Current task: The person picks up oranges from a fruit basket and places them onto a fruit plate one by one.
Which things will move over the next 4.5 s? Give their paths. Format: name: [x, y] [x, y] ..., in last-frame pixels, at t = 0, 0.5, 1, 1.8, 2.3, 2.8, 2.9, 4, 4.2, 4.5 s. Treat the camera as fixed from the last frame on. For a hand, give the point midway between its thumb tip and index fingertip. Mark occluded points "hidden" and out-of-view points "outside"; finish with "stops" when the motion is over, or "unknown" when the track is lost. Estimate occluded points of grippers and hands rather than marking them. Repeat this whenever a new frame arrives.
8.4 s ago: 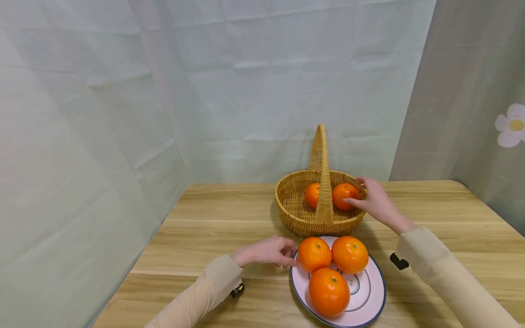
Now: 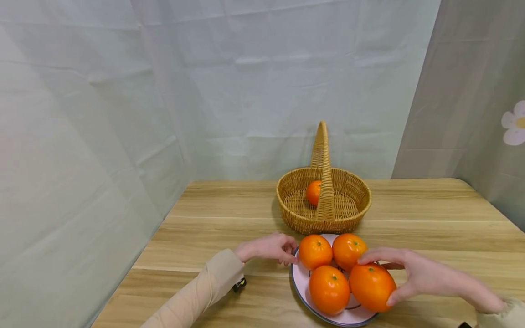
right hand: [367, 284] [367, 288] [363, 288] [362, 287] [362, 283] [366, 263] [366, 257] [344, 199] [341, 194] [338, 191]

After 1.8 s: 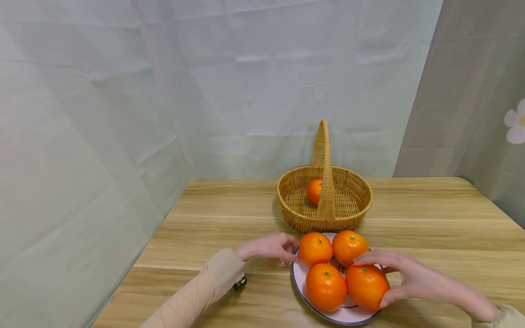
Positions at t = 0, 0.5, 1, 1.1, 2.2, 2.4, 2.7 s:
right hand: [363, 286] [363, 282] [367, 262] [367, 256] [345, 198] [342, 193] [339, 190]

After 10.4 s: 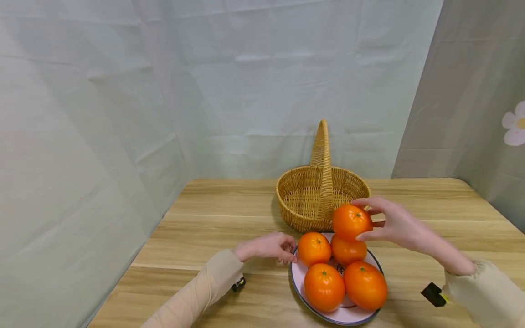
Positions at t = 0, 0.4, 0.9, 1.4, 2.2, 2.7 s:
orange: [352, 223] [348, 232] [345, 242] [342, 249] stops
right hand: [345, 222] [341, 230] [338, 239] [335, 246] [333, 245] [336, 239]

